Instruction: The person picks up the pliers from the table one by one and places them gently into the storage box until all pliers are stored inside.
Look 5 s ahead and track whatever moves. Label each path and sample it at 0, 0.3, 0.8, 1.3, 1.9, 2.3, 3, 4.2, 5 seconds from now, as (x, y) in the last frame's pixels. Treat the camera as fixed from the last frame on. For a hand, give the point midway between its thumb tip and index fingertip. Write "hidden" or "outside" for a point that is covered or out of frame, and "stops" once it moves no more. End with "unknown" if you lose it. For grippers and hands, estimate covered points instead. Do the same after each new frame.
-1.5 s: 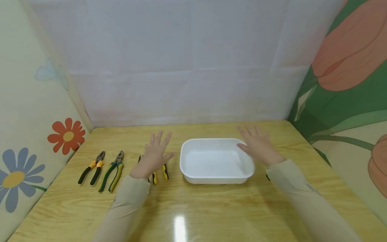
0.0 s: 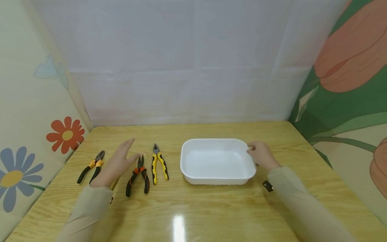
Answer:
left hand: (139, 147) (132, 148) (121, 153) (110, 157) (100, 163) (97, 164) (101, 167) (98, 168) (100, 166)

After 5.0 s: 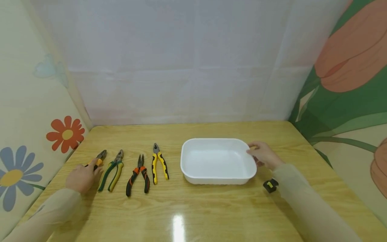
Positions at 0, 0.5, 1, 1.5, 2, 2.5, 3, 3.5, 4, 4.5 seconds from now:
orange and black combination pliers: (96, 163) (96, 156) (98, 154) (100, 153) (105, 152) (110, 153) (114, 151) (121, 152) (128, 151) (131, 153)
left hand: (100, 165) (99, 159) (101, 158) (104, 158) (109, 156) (116, 155) (119, 155) (127, 155) (134, 155) (137, 157)

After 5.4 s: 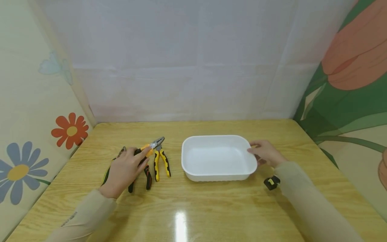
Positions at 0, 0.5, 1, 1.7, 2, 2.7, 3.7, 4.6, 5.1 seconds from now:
orange and black combination pliers: (146, 151) (151, 153) (160, 155) (169, 153) (172, 152) (178, 151) (191, 149) (200, 150) (208, 153)
left hand: (152, 154) (157, 157) (166, 159) (175, 157) (179, 156) (184, 155) (197, 154) (207, 154) (215, 157)

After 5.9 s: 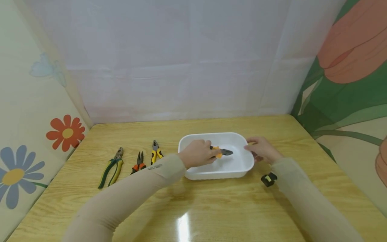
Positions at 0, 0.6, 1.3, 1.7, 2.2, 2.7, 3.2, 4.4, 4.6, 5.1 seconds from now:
orange and black combination pliers: (215, 153) (222, 155) (225, 156) (224, 157) (222, 158) stops
left hand: (221, 156) (229, 158) (231, 159) (230, 160) (225, 163) (221, 162) (215, 154) (198, 153) (194, 153) (187, 153)

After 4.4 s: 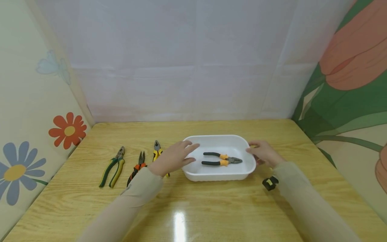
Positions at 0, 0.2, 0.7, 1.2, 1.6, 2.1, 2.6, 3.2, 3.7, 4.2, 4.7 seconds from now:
left hand: (200, 154) (197, 154) (189, 154) (183, 154) (176, 155) (169, 156) (161, 156) (150, 158) (142, 158) (134, 159) (129, 163)

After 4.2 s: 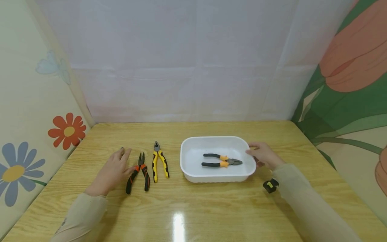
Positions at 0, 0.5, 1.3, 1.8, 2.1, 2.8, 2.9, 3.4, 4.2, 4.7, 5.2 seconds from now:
green and yellow combination pliers: (118, 160) (118, 160) (118, 160) (116, 163) (116, 163) (117, 162) (118, 162) (118, 159) (120, 157) (122, 155) (128, 153)
left hand: (134, 160) (129, 164) (127, 166) (125, 165) (124, 165) (124, 164) (125, 163) (125, 162) (124, 162) (124, 160) (130, 158)

